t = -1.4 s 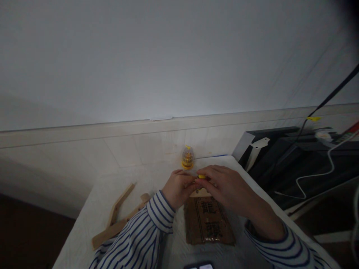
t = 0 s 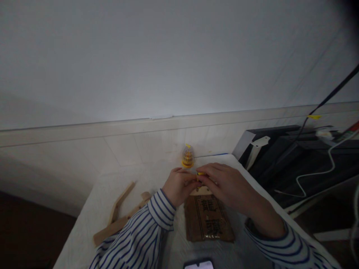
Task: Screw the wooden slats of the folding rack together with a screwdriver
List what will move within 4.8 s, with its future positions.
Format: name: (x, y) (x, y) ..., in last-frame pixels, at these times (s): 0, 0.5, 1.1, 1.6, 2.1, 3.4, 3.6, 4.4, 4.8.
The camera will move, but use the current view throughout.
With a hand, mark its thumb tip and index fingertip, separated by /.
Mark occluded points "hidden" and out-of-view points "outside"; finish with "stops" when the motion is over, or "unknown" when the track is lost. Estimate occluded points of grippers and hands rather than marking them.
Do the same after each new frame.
left hand: (201, 185)/(203, 184) (201, 185)/(201, 185) (201, 184)/(198, 186) (201, 185)/(200, 187) (202, 185)/(201, 187) (201, 185)/(201, 186) (201, 185)/(202, 185) (201, 184)/(196, 186) (201, 185)/(199, 185)

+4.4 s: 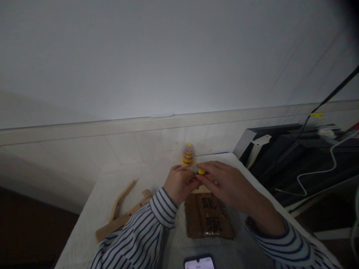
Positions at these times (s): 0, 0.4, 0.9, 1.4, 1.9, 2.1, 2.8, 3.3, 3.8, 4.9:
left hand: (201, 182)/(197, 184) (202, 183)/(200, 183) (201, 183)/(203, 183) (202, 183)/(200, 182) (199, 182)/(198, 183) (200, 182)/(200, 182) (201, 183)/(204, 182) (201, 183)/(201, 183) (201, 182)/(197, 184) (201, 183)/(202, 183)

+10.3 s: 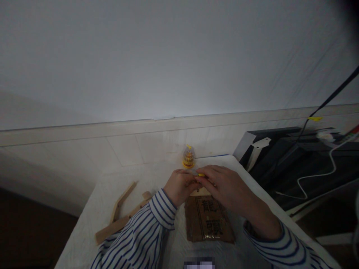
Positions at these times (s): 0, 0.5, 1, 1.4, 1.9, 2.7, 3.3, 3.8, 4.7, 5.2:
right hand: (199, 178)/(198, 179) (199, 178)/(201, 180) (199, 180)/(196, 177) (202, 181)/(192, 175) stops

